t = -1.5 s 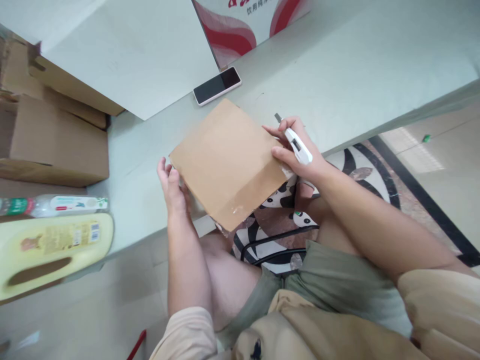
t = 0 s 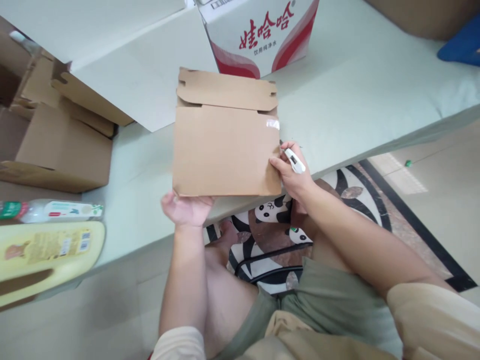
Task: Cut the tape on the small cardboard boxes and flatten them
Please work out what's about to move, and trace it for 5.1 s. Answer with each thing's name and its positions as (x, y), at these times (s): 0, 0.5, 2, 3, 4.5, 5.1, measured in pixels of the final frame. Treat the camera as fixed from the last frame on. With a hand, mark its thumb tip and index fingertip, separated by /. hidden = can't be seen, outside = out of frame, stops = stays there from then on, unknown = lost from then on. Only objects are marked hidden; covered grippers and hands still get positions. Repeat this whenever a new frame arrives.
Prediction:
small brown cardboard box: (227, 140) (233, 131) (311, 15) (311, 15) (311, 15) hidden
white utility knife: (293, 160) (322, 161) (374, 55) (101, 157) (254, 180) (245, 183)
small brown cardboard box: (60, 150) (60, 150) (60, 150) (60, 150) (134, 167) (172, 167)
left hand: (178, 187)/(191, 169) (198, 172)/(198, 167) (216, 148)/(229, 152) (125, 195)/(131, 195) (81, 194)/(95, 182) (95, 209)/(117, 190)
right hand: (270, 160)/(281, 151) (305, 142)/(277, 147) (346, 54)/(342, 58) (111, 164)/(98, 163) (248, 174)/(231, 164) (233, 175)/(219, 149)

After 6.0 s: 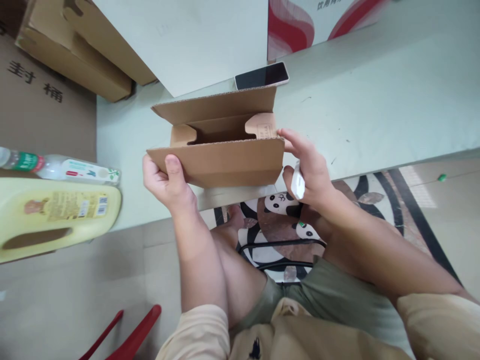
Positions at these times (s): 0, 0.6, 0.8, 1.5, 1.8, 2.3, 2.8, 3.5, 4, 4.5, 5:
white utility knife: (298, 181) (303, 170) (306, 153) (316, 145) (274, 176) (279, 183) (281, 184) (384, 137) (342, 184) (336, 196) (351, 139)
small brown cardboard box: (221, 140) (223, 143) (232, 146) (219, 143) (184, 115) (219, 91) (239, 129) (254, 127) (251, 126) (248, 126) (247, 131)
left hand: (167, 153)/(169, 160) (186, 157)/(163, 137) (194, 160)/(168, 135) (170, 152)/(171, 140) (164, 152)/(172, 147) (195, 140)/(218, 139) (239, 159)/(234, 155) (249, 162)/(259, 142) (258, 148)/(259, 139) (249, 162)/(257, 140) (240, 165)/(247, 142)
right hand: (278, 169)/(271, 134) (286, 156)/(276, 129) (287, 148)/(282, 103) (300, 147)/(286, 121) (276, 175)/(246, 143) (275, 176)/(250, 138) (276, 173)/(251, 160) (393, 122)/(351, 111) (294, 151)/(284, 161) (295, 160)/(289, 175) (326, 119)/(328, 102)

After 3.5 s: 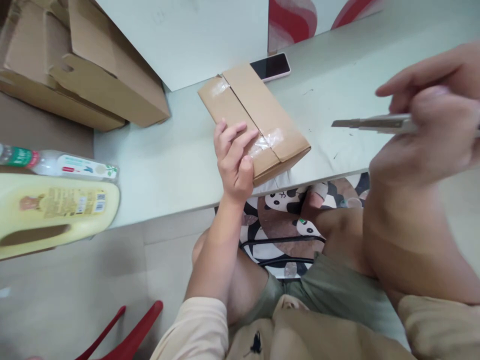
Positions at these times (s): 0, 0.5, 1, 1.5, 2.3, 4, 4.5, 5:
white utility knife: (394, 124) (346, 176) (339, 189) (356, 129) (310, 141) (367, 120) (348, 123) (329, 125)
small brown cardboard box: (253, 122) (251, 121) (249, 120) (251, 125) (239, 121) (250, 135) (246, 119) (275, 122)
left hand: (248, 155)/(259, 134) (258, 141)/(259, 132) (249, 156)/(257, 133) (240, 158)/(246, 135) (200, 149)/(193, 140) (195, 144)/(199, 148) (197, 149)/(190, 137) (224, 165)/(220, 139)
right hand: (403, 107)/(358, 97) (296, 141)/(285, 154) (297, 152)/(290, 168) (330, 107)/(332, 90) (278, 151)/(290, 122) (349, 103)/(353, 103) (320, 112)/(331, 108) (305, 126)/(328, 106)

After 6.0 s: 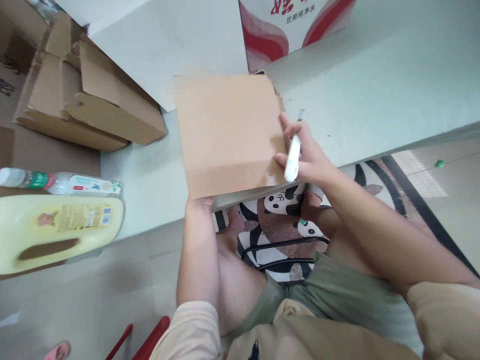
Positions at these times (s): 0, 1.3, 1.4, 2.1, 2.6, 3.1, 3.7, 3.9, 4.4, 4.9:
white utility knife: (293, 155) (464, 136) outside (349, 106) (303, 96) (86, 104) (205, 118) (307, 174) (399, 174) (348, 165)
small brown cardboard box: (231, 135) (322, 126) (334, 121) outside outside outside outside outside outside hidden
small brown cardboard box: (119, 97) (119, 97) (119, 97) (119, 97) (119, 97) (116, 100) (168, 119) (256, 140) (298, 142) (266, 128)
left hand: (198, 157)/(209, 159) (248, 147)/(241, 138) (249, 146)/(241, 137) (254, 144)/(248, 138) (232, 156)/(229, 147) (185, 157)/(188, 154) (142, 179)/(134, 176) (141, 171)/(141, 153) (207, 158)/(220, 124) (203, 144)/(223, 133)
right hand: (273, 161)/(279, 141) (369, 137)/(387, 149) (380, 136)/(402, 147) unknown

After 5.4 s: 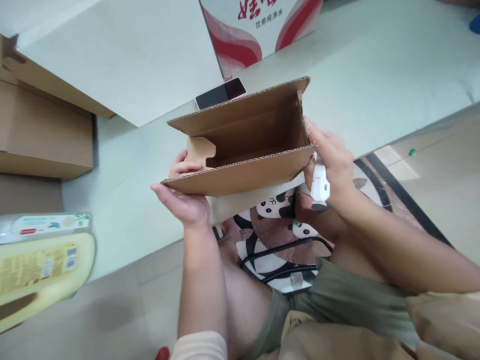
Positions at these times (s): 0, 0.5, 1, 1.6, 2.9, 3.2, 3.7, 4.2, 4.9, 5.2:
white utility knife: (320, 182) (316, 189) (313, 195) (322, 184) (333, 166) (305, 175) (300, 183) (300, 202) (321, 208) (329, 221)
small brown cardboard box: (244, 142) (241, 143) (240, 146) (242, 146) (234, 144) (227, 136) (227, 129) (223, 122) (263, 128) (273, 139)
left hand: (135, 194)/(196, 173) (135, 190)/(193, 175) (164, 188)/(198, 175) (191, 170)/(178, 152) (172, 166)/(176, 154) (166, 166)/(169, 155) (163, 168)/(165, 158) (186, 162)/(206, 158) unknown

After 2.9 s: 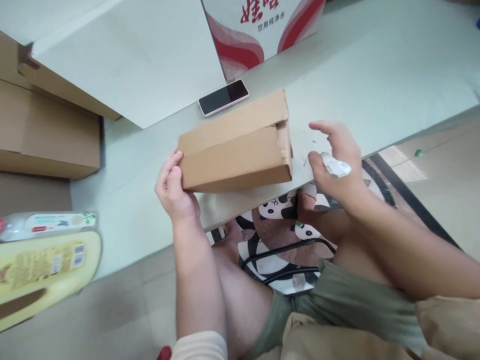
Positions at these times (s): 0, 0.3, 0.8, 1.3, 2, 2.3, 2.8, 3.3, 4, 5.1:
white utility knife: (335, 166) (307, 175) (302, 183) (302, 203) (323, 208) (331, 221) (328, 254) (334, 275) (366, 202) (301, 211)
small brown cardboard box: (236, 145) (230, 137) (229, 130) (225, 123) (267, 130) (276, 141) (262, 158) (258, 184) (286, 191) (279, 193)
left hand: (176, 166)/(180, 155) (170, 166)/(172, 156) (167, 168)/(169, 159) (189, 162)/(208, 159) unknown
right hand: (311, 151)/(306, 124) (296, 167)/(280, 145) (290, 175)/(269, 149) (286, 184)/(264, 156) (305, 182)/(282, 162) (301, 192)/(283, 174) (294, 211)/(272, 211) (297, 227)/(278, 227) (305, 195)/(303, 164) (281, 211)/(271, 195)

